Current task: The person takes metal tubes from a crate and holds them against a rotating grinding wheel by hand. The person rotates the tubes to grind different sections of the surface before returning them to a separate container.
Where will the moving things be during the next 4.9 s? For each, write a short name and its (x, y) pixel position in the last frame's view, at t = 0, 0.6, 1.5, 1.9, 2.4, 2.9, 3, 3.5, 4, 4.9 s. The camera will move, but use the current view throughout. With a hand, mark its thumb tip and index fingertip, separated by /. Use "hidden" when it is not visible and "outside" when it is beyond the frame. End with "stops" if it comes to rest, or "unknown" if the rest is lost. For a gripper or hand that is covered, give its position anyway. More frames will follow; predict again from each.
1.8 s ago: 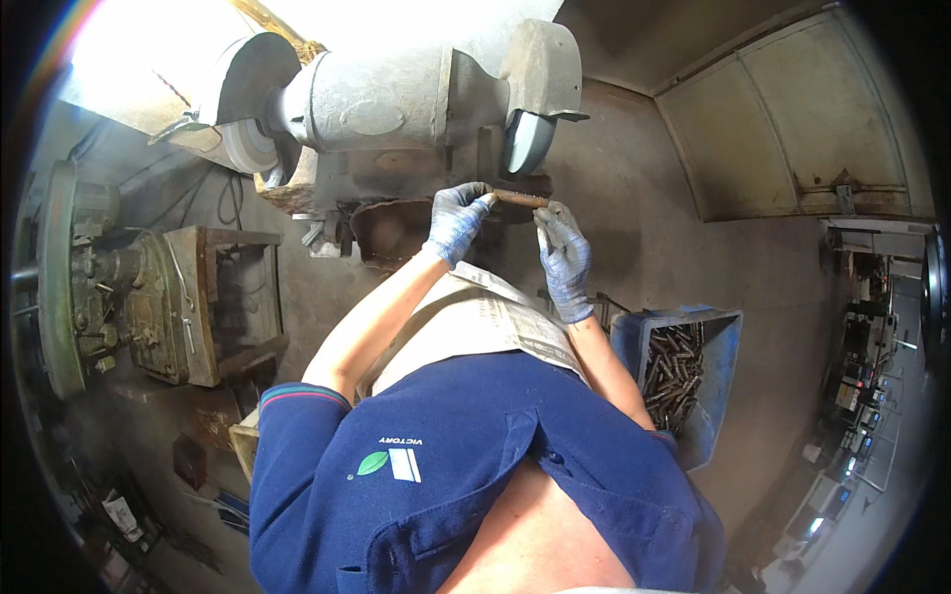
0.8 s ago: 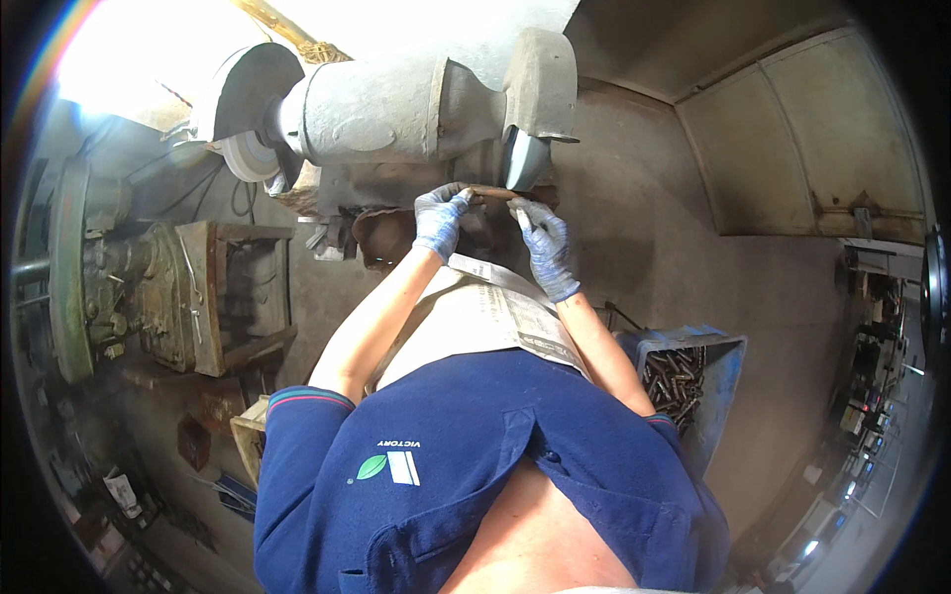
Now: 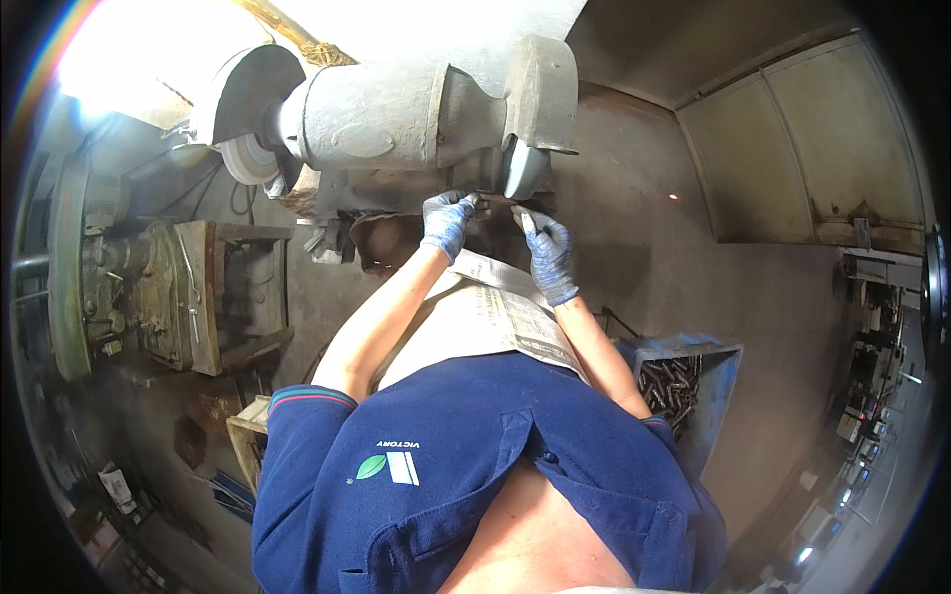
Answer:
short metal tube: (498, 200) (490, 216) (512, 220) (521, 208) (496, 202) (514, 202) (504, 200) (488, 205) (523, 268) hidden
left hand: (477, 195)/(480, 197) (459, 219)/(463, 211) (484, 216)/(487, 214) (499, 206)/(502, 207) (475, 199)/(478, 200) (492, 196)/(494, 201) (483, 194)/(485, 198) (459, 208)/(463, 207) (487, 265)/(492, 253) (446, 378)/(449, 378)
right hand: (521, 217)/(517, 213) (511, 254)/(512, 232) (532, 261)/(534, 238) (544, 235)/(544, 221) (523, 225)/(519, 215) (533, 223)/(534, 218) (525, 220)/(524, 215) (514, 237)/(509, 222) (525, 322)/(544, 290) (661, 406)/(665, 398)

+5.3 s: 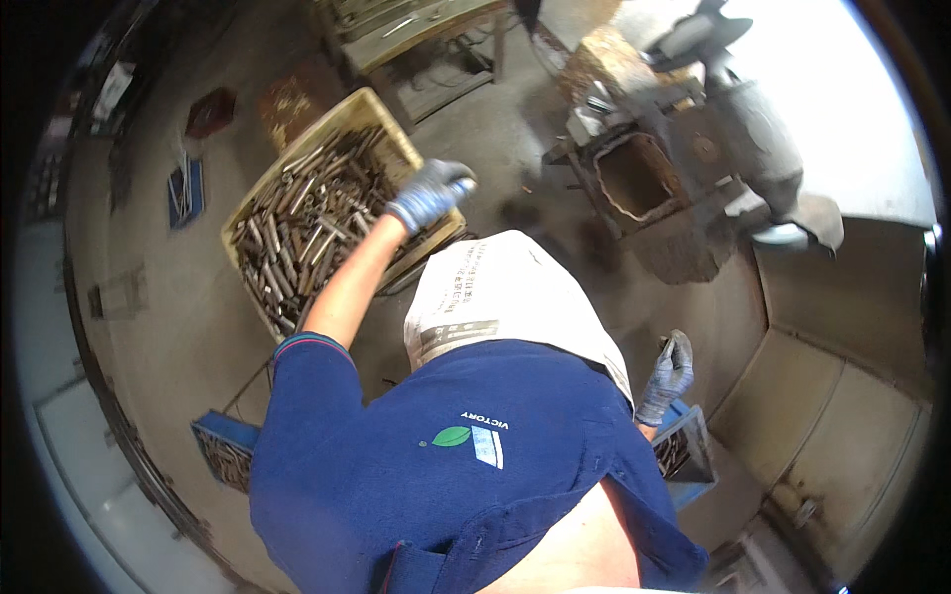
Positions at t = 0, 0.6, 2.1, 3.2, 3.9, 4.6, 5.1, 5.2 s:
short metal tube: hidden hidden (702, 251) (733, 242) (733, 251) (735, 231) (754, 243) (754, 246)
left hand: (468, 185)/(467, 181) (423, 204)/(414, 199) (691, 224)/(689, 228) (730, 225)/(731, 228) (728, 231)/(727, 234) (723, 210)/(723, 211) (746, 216)/(740, 222) (748, 218)/(740, 224)
right hand: (671, 343)/(676, 333) (652, 300)/(657, 289) (699, 279)/(708, 269) (733, 270)/(733, 261) (736, 275)/(733, 269) (731, 262)/(741, 251) (744, 278)/(759, 267) (746, 278)/(760, 267)

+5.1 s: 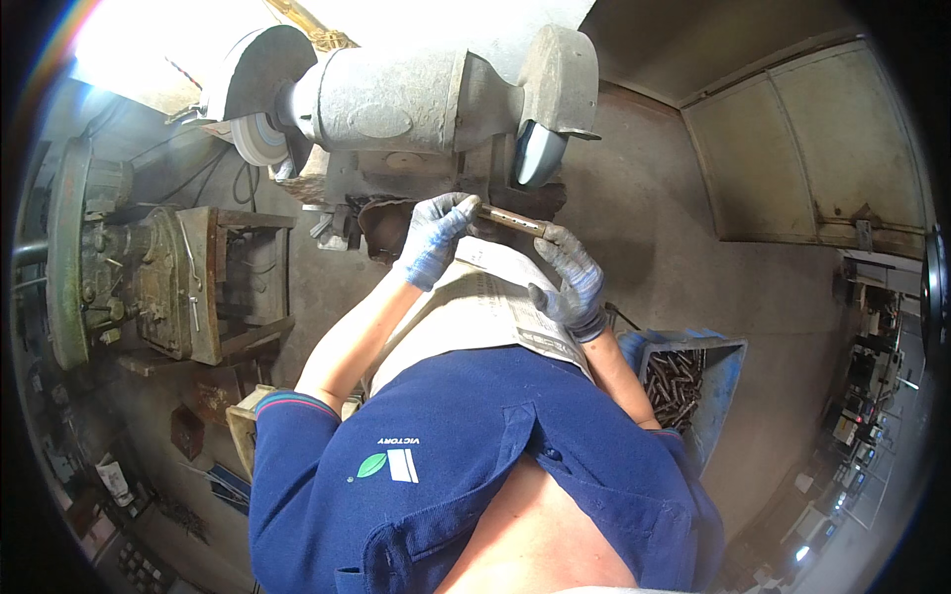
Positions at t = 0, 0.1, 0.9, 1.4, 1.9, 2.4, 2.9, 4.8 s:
short metal tube: (511, 220) (515, 221) (534, 195) (508, 187) (520, 189) (497, 197) (528, 258) hidden
left hand: (477, 204)/(483, 209) (482, 200)/(486, 209) (512, 190)/(515, 191) (487, 183)/(488, 187) (498, 183)/(500, 188) (468, 200)/(471, 194) (497, 256)/(497, 255) (300, 398)/(298, 399)
right hand: (528, 281)/(538, 241) (530, 279)/(538, 240) (558, 222)/(555, 209) (532, 214)/(530, 203) (543, 212)/(538, 202) (525, 229)/(520, 211) (530, 307)/(546, 277) (474, 349)/(471, 338)

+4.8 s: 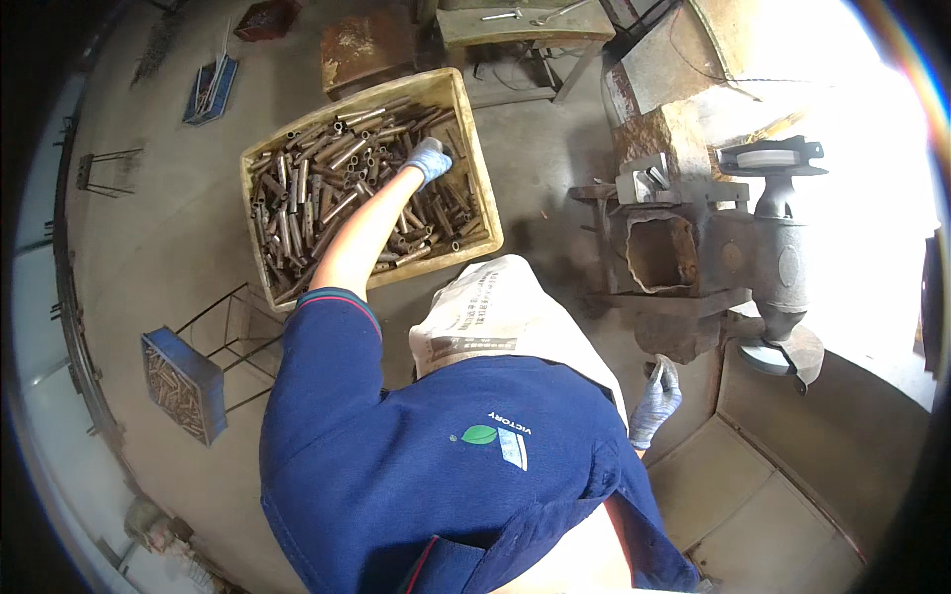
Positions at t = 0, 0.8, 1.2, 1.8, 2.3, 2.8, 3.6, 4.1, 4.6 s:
short metal tube: hidden hidden (521, 178) (653, 310) (656, 365) (712, 373) (729, 352) (725, 344) (723, 353)
left hand: (449, 160)/(440, 156) (453, 174)/(448, 169) (497, 165)/(501, 162) (657, 299)/(660, 304) (664, 359)/(664, 364) (710, 350)/(710, 348) (728, 337)/(727, 337) stops
right hand: (661, 364)/(659, 356) (645, 367)/(646, 361) (659, 343)/(652, 328) (637, 340)/(651, 327) (649, 382)/(655, 376) (698, 394)/(709, 390) (716, 374)/(724, 369) (717, 368)/(719, 362) (716, 369)/(714, 365)

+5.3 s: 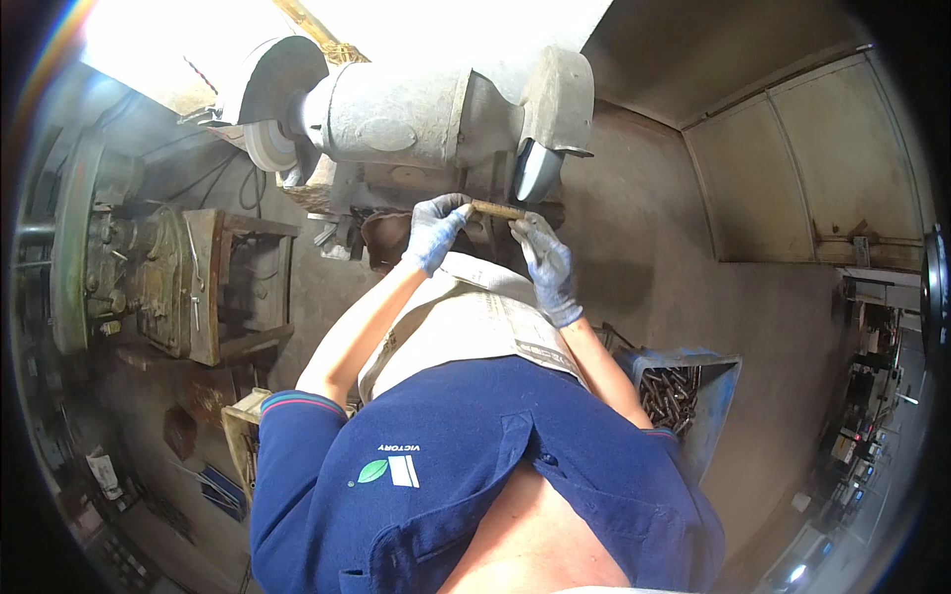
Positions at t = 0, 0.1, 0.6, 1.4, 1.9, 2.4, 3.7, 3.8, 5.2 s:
short metal tube: (498, 209) (500, 221) (520, 230) (532, 218) (543, 213) (503, 201) (507, 217) (509, 224) (583, 333)
left hand: (470, 206)/(475, 205) (469, 217)/(474, 213) (488, 214)/(487, 221) (503, 217)/(507, 214) (520, 207)/(523, 206) (481, 197)/(485, 197) (477, 216)/(481, 211) (477, 225)/(481, 217) (549, 325)/(554, 316)
right hand: (519, 242)/(519, 224) (520, 260)/(522, 234) (533, 276)/(538, 247) (555, 244)/(551, 233) (568, 233)/(563, 225) (528, 221)/(525, 214) (531, 246)/(527, 230) (530, 258)/(529, 238) (586, 378)/(613, 350)

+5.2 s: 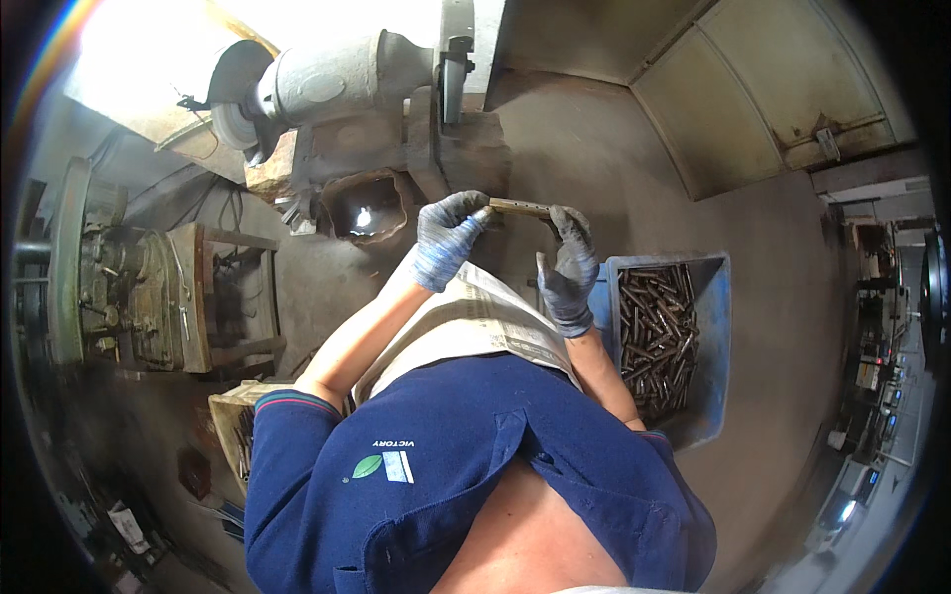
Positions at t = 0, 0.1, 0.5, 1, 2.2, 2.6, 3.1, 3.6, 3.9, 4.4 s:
short metal tube: (520, 206) (512, 207) (487, 194) (607, 265) hidden hidden hidden hidden hidden hidden
short metal tube: hidden hidden hidden hidden hidden hidden hidden hidden (288, 415) (278, 301)
left hand: (487, 210)/(491, 203) (483, 214)/(487, 205) (460, 212)/(461, 201) (496, 243)/(493, 244) (281, 336)/(283, 333) (268, 422)/(266, 414) (302, 393)/(301, 394) (308, 385)/(305, 385) (285, 419)/(284, 417) (264, 326)/(262, 318)
right hand: (535, 250)/(553, 212) (516, 245)/(539, 204) (477, 238)/(483, 205) (620, 281)/(618, 282) (432, 267)/(427, 264) (402, 260)/(397, 258) (401, 272)/(398, 269) (414, 275)/(407, 270) (418, 271)/(411, 267) (341, 311)/(312, 291)

